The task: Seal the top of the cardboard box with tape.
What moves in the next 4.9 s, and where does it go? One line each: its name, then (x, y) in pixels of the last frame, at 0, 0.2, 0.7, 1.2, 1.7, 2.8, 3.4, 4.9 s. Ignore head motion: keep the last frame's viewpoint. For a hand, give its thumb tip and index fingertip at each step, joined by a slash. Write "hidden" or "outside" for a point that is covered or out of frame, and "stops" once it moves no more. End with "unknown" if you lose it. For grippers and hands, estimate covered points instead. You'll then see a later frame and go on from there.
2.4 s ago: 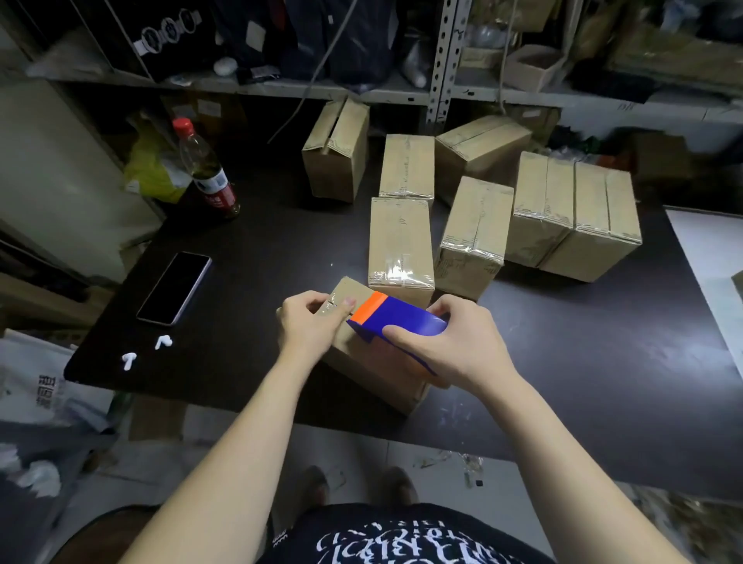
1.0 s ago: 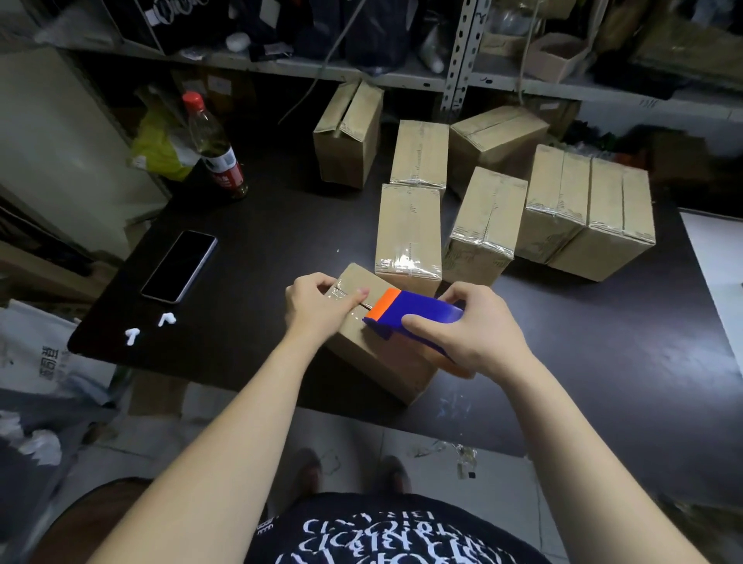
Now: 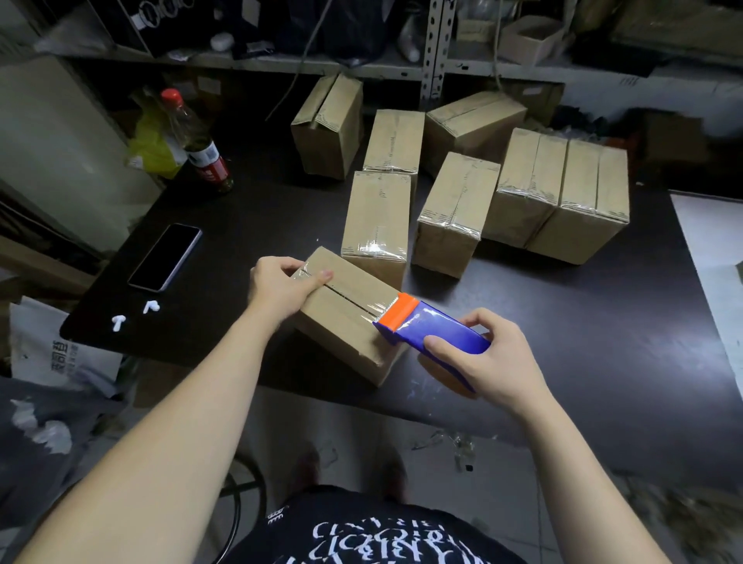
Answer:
brown cardboard box: (347, 314) (349, 314) (352, 314) (353, 313) (353, 313) (338, 314) (295, 330) (345, 341)
blue and orange tape dispenser: (432, 334) (443, 343) (452, 364) (451, 374) (437, 372) (445, 343) (385, 347) (338, 331)
left hand: (331, 271)/(309, 268) (330, 270)/(309, 266) (330, 270)/(310, 263) (331, 269)/(309, 263) (332, 269)/(311, 266) (311, 298)/(287, 281) (284, 332)/(243, 348) (329, 257)/(336, 258)
right hand: (423, 342)/(454, 340) (435, 351)/(466, 346) (447, 381)/(478, 369) (447, 394)/(480, 402) (434, 387)/(463, 402) (433, 342)/(442, 372) (373, 354)/(390, 361) (325, 359)/(372, 343)

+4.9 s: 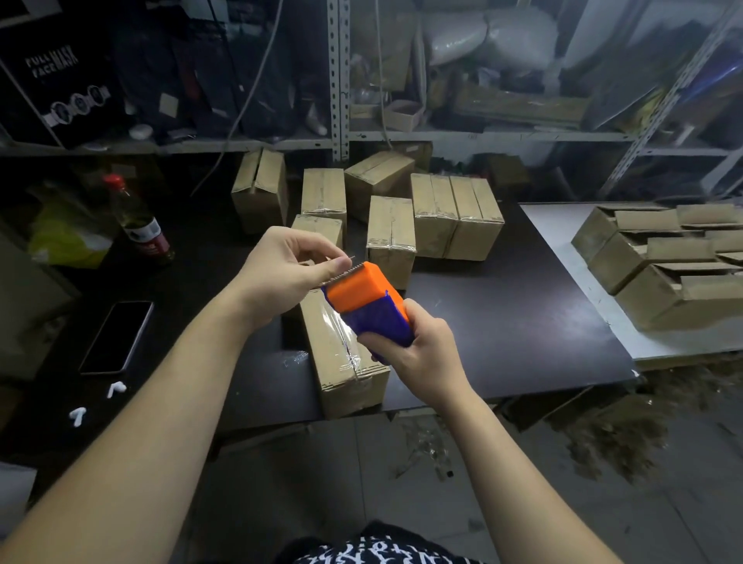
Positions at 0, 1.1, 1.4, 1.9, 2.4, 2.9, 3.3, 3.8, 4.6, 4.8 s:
blue and orange tape dispenser: (370, 306) (406, 328) (421, 317) (412, 328) (405, 340) stops
strip of clear tape: hidden (359, 252) (401, 257) (388, 264) (352, 289) (349, 344) (353, 374) (357, 381) (353, 387) (351, 384)
left hand: (348, 260)/(350, 261) (340, 211)/(341, 208) (394, 240)/(396, 240) (374, 235)/(375, 239) (353, 256)/(344, 259) (300, 318)/(301, 327) (302, 369)/(299, 376) (307, 381)/(305, 388) (314, 387)/(319, 392) (304, 385)/(317, 400)
right hand: (359, 336)/(382, 324) (396, 341)/(409, 347) (412, 321)/(422, 348) (403, 343)/(426, 342) (365, 295)/(355, 301) (396, 345)/(399, 339) (397, 352)/(403, 349) (397, 358)/(405, 352) (386, 367)/(388, 362) (382, 367)/(386, 365)

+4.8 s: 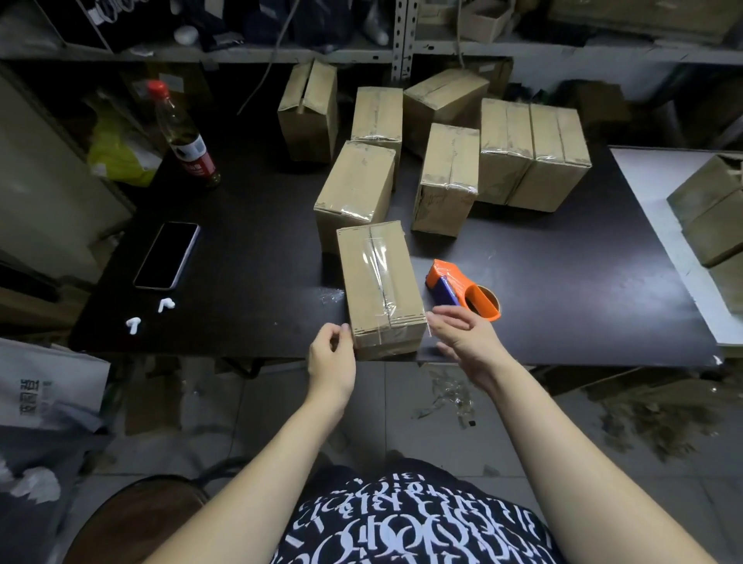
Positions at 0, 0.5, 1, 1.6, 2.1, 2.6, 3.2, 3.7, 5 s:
strip of clear tape: (389, 330) (390, 332) (395, 329) (382, 327) (381, 321) (382, 317) (387, 316) (386, 314) hidden
left hand: (341, 325)/(353, 341) (348, 341)/(355, 334) (352, 336)/(353, 316) (345, 336)/(346, 317) (343, 334)/(346, 312) (353, 318)/(354, 318) (352, 330)/(354, 317) (364, 321)/(374, 303) (348, 254)/(333, 237)
right hand: (424, 317)/(428, 315) (428, 325)/(426, 318) (430, 330)/(431, 318) (411, 330)/(418, 316) (414, 331)/(419, 313) (415, 320)/(411, 312) (413, 327)/(415, 320) (401, 324)/(400, 304) (403, 328)/(439, 286)

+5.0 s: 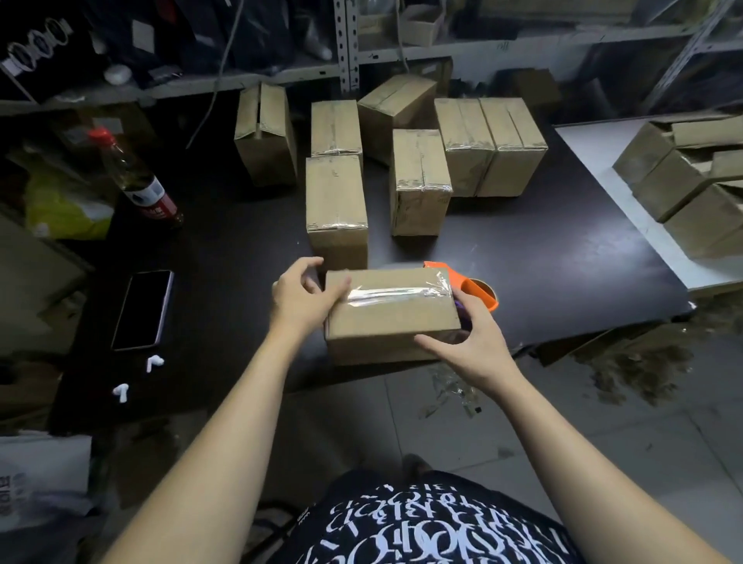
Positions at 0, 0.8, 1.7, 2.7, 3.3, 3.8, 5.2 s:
brown cardboard box: (390, 314) (395, 300) (417, 287) stops
blue and orange tape dispenser: (467, 288) (465, 286) (479, 278) (495, 297) (479, 294) (486, 298) (486, 298)
strip of clear tape: hidden hidden hidden (471, 230) (485, 284) (409, 281) (412, 322)
left hand: (344, 274)/(324, 259) (370, 301)/(359, 292) (466, 231)/(467, 239) (440, 192)/(440, 186) (472, 242)/(460, 246) (406, 252)/(401, 257) (368, 299)/(370, 307)
right hand: (416, 337)/(442, 289) (450, 306)/(473, 299) (467, 314)/(486, 283) (486, 309)/(507, 333) (465, 313)/(481, 319) (426, 280)/(407, 288) (449, 316)/(460, 314)

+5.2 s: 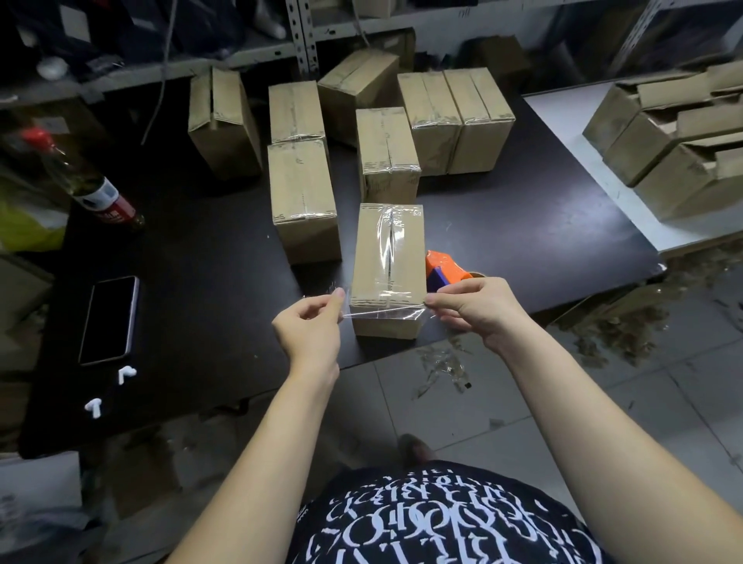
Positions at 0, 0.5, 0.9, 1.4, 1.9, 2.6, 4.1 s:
brown cardboard box: (389, 270) (389, 270) (389, 270) (389, 270) (393, 264) (392, 262) (387, 216)
left hand: (339, 290)/(341, 298) (347, 298)/(344, 304) (343, 304)/(343, 310) (349, 312)/(355, 295) (362, 304)/(366, 295) (362, 316)/(364, 296) (370, 254)/(360, 236)
right hand: (423, 300)/(434, 296) (427, 301)/(429, 297) (428, 312)/(424, 305) (426, 314)/(427, 297) (431, 307)/(429, 298) (422, 307)/(429, 298) (418, 233)/(421, 225)

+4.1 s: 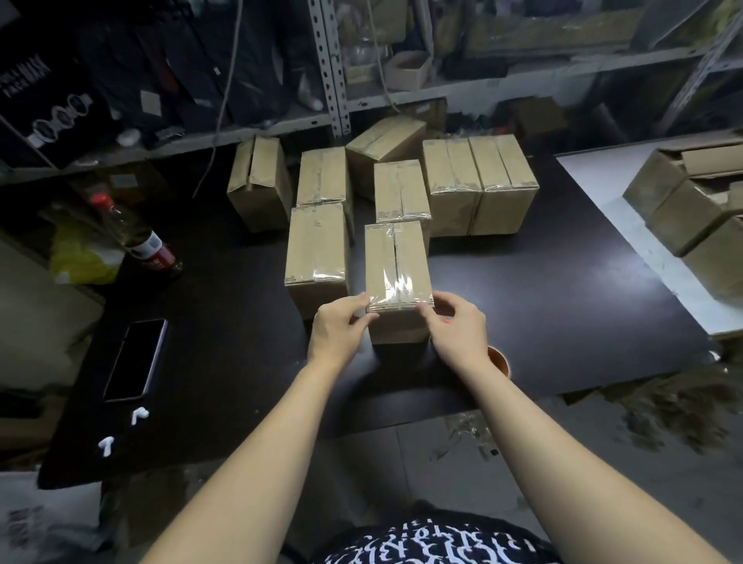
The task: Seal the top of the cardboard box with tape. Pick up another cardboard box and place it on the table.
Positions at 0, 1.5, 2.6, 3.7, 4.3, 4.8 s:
blue and orange tape dispenser: (497, 363) (497, 363) (497, 363) (497, 363) (497, 363) (465, 355)
brown cardboard box with loose flaps: (260, 184) (258, 176) (217, 161) (330, 361) (349, 358) (350, 359)
left hand: (374, 320)/(366, 302) (236, 181)/(237, 193) (225, 212)/(236, 213) (279, 353)/(265, 316) (304, 354)/(294, 335) (306, 357)/(297, 338)
right hand: (423, 304)/(428, 294) (252, 172)/(273, 180) (218, 209)/(261, 178) (367, 405)/(365, 317) (402, 368)/(425, 345) (445, 381)/(463, 371)

